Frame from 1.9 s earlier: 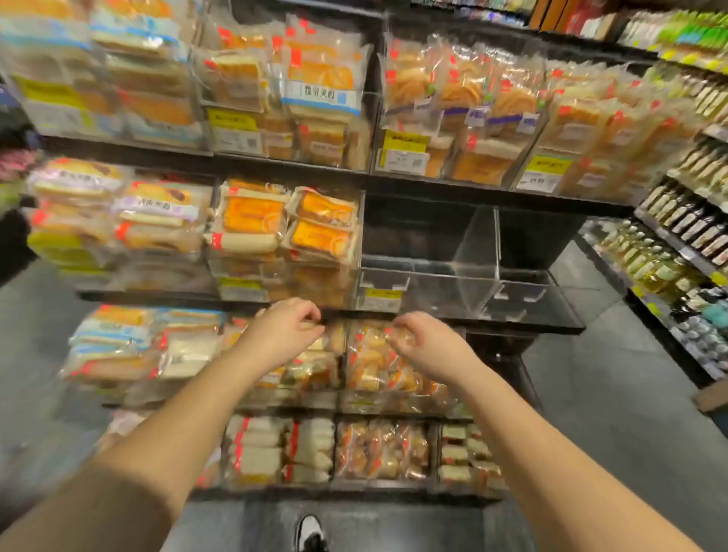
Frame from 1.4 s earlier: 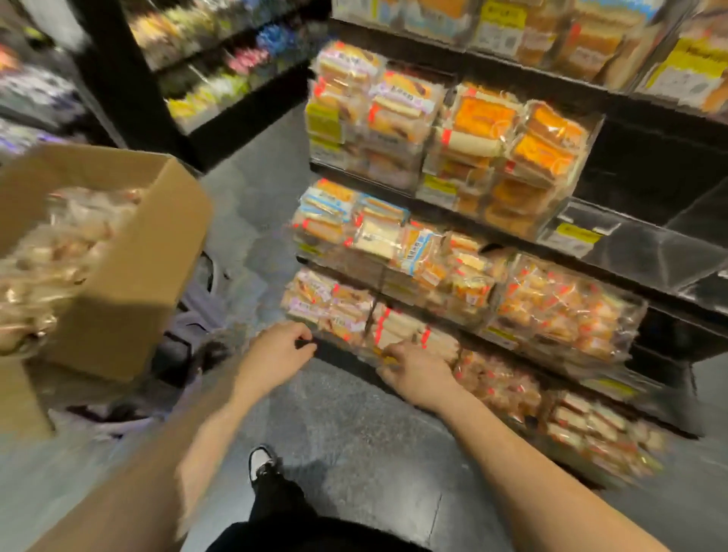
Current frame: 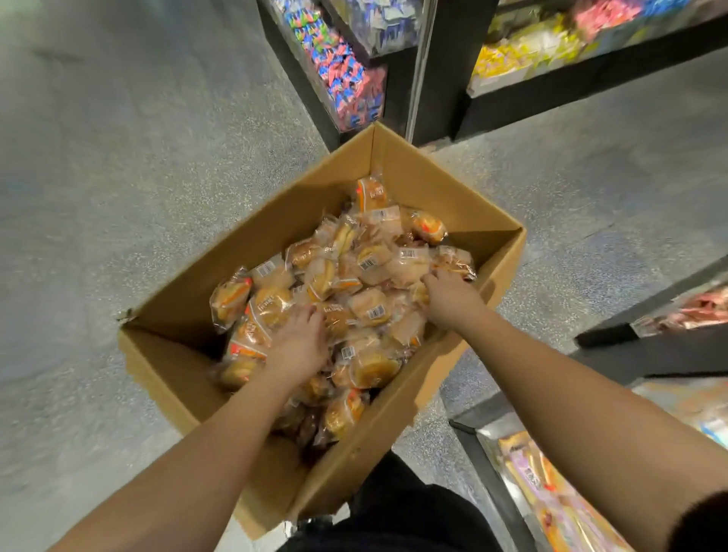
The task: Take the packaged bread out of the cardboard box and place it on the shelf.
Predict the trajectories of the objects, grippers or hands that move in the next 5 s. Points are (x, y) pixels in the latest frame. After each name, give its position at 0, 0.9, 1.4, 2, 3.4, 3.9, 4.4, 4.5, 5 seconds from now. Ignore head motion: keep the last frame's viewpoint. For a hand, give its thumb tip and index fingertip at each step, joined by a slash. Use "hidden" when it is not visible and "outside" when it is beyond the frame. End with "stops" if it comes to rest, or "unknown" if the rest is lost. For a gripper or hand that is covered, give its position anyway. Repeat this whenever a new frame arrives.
packaged round bread: (333, 318) (329, 314) (311, 386) outside hidden hidden outside outside outside
packaged round bread: (407, 266) (407, 272) (415, 368) outside hidden hidden outside outside outside
left hand: (325, 343)/(321, 311) (322, 332)/(313, 294) (314, 418)/(292, 343) outside unknown
right hand: (427, 300)/(424, 276) (412, 292)/(422, 271) (437, 371)/(414, 358) unknown

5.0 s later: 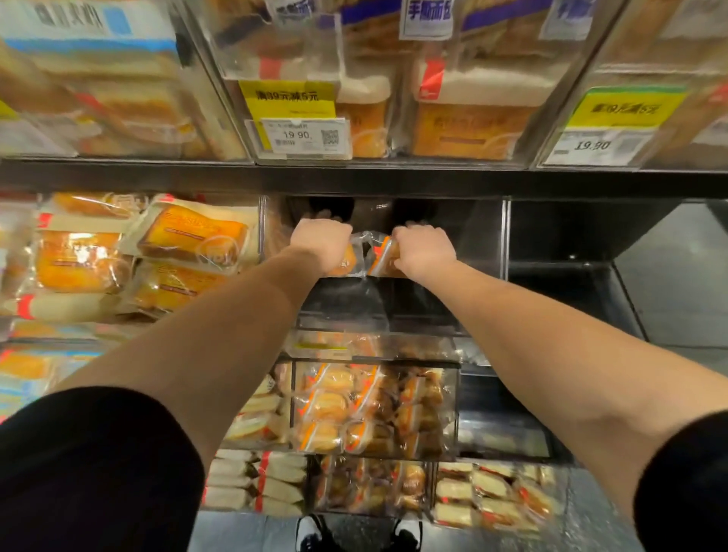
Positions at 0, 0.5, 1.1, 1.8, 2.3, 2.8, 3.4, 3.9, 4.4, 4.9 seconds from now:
packaged round bread: (347, 257) (335, 250) (332, 249) (330, 259) stops
left hand: (325, 243)/(339, 237) (326, 269)/(327, 270) (330, 269)/(329, 250) (305, 277)/(312, 263) outside outside outside outside outside outside
right hand: (400, 256)/(395, 234) (384, 259)/(383, 232) (371, 278)/(373, 272) (372, 258)/(374, 241) outside/(24, 461) outside outside outside outside outside

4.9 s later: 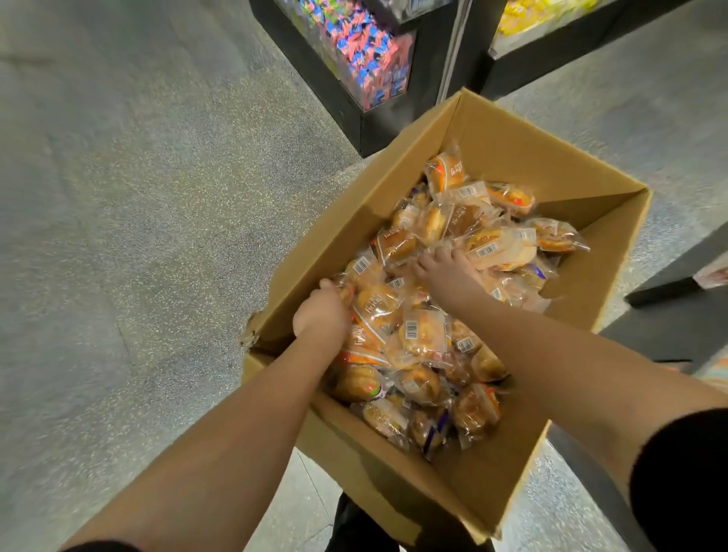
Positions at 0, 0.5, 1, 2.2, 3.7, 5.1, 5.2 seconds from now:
packaged round bread: (344, 293) (391, 310) (724, 539) hidden outside outside outside
packaged round bread: (423, 273) (486, 316) outside hidden outside outside outside
left hand: (343, 298)/(325, 292) (391, 315)/(380, 295) outside unknown
right hand: (443, 296)/(417, 255) (491, 324)/(497, 300) outside unknown

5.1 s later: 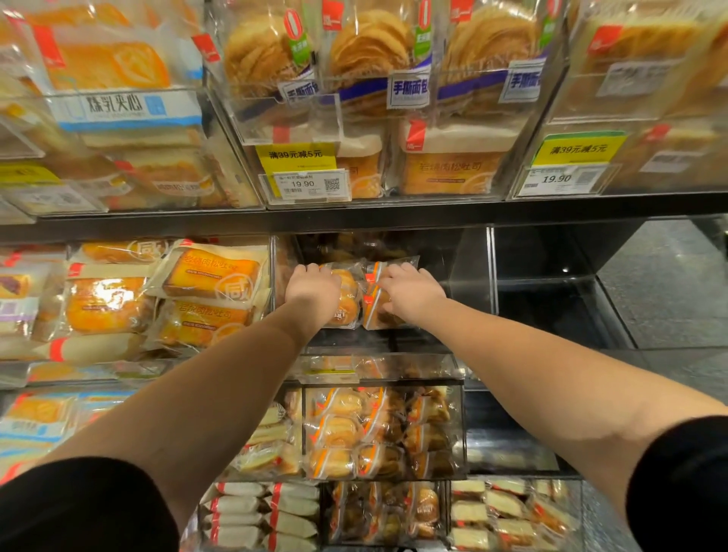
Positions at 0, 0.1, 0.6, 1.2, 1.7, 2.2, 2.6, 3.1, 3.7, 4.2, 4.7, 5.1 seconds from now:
left hand: (315, 299)/(328, 274) (312, 302)/(328, 272) (335, 290)/(333, 264) outside outside outside outside outside outside outside outside outside
right hand: (385, 302)/(380, 279) (384, 302)/(380, 275) (386, 281)/(392, 263) (99, 541)/(141, 485) outside outside outside outside outside outside outside outside

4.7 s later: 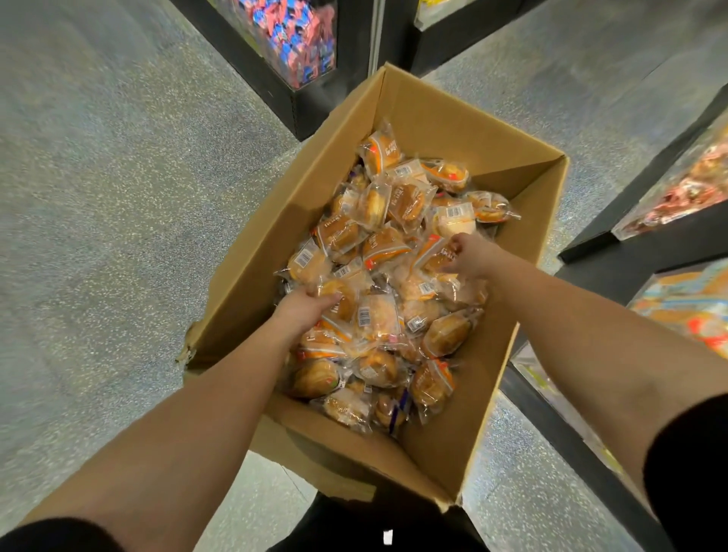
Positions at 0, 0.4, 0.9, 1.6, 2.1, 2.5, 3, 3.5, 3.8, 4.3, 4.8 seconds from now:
packaged round bread: (339, 298) (340, 311) (567, 412) outside outside outside outside outside outside outside outside
packaged round bread: (436, 255) (423, 271) (641, 404) outside outside outside outside outside outside outside outside
left hand: (341, 292)/(315, 290) (346, 298)/(327, 295) (570, 414)/(564, 404) outside outside outside outside outside outside outside outside
right hand: (435, 272)/(454, 242) (423, 294)/(449, 264) (619, 435)/(657, 378) outside outside outside outside outside outside outside outside

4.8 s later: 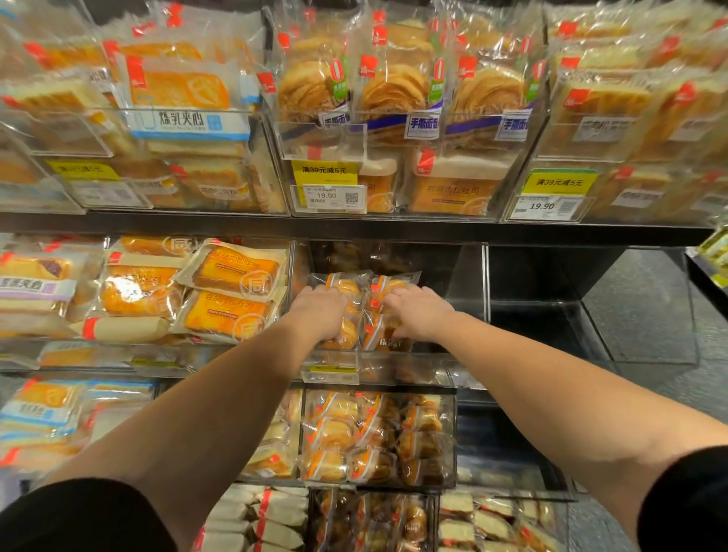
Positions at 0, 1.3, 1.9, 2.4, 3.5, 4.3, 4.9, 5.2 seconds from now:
left hand: (339, 332)/(342, 301) outside outside outside outside outside outside outside
right hand: (392, 333)/(380, 298) outside outside outside outside outside outside outside

